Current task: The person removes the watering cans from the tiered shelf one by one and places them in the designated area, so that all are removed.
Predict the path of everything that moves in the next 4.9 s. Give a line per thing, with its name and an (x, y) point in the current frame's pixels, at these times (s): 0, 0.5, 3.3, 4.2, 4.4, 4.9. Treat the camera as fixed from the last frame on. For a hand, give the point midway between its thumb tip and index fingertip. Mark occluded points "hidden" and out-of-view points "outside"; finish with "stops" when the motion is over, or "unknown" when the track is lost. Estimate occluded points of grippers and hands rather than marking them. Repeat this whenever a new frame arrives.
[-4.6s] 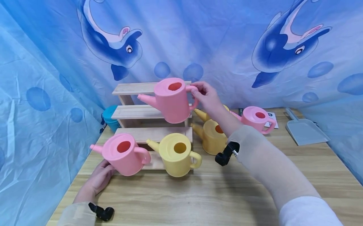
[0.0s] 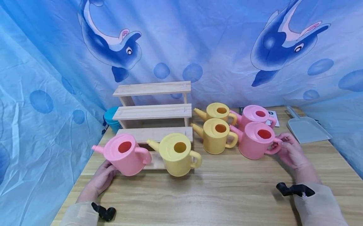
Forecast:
yellow watering can: (176, 154) (176, 154) (199, 154) (213, 158) stops
right hand: (277, 140) (279, 116) (212, 148) (228, 154) stops

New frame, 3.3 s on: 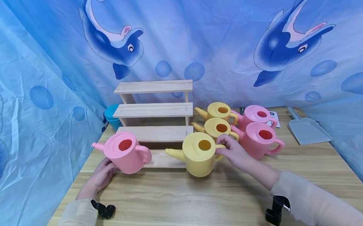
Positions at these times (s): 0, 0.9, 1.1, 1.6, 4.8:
yellow watering can: (199, 154) (214, 158) (215, 158) stops
right hand: (212, 148) (229, 154) (230, 155) (230, 155) (135, 148)

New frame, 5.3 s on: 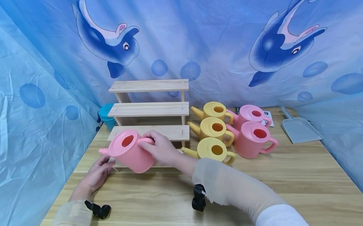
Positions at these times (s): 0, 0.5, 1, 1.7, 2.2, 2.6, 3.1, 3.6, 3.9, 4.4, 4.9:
pink watering can: (132, 151) (137, 146) (163, 137) (213, 119) (242, 119) (251, 128) (257, 136) (257, 145) (257, 151) (259, 155) (262, 159)
right hand: (135, 143) (142, 135) (172, 123) (231, 106) (265, 108) (276, 116) (283, 126) (280, 134) (279, 141) (282, 147) (287, 153)

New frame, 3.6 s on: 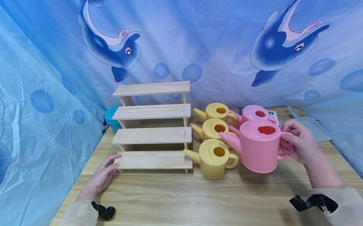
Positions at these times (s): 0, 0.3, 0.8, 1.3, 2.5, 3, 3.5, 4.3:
pink watering can: (260, 146) (261, 152) (263, 157) (266, 160) (271, 165) stops
right hand: (282, 135) (282, 142) (286, 147) (292, 154) (298, 163) (301, 165) (299, 166) (302, 163)

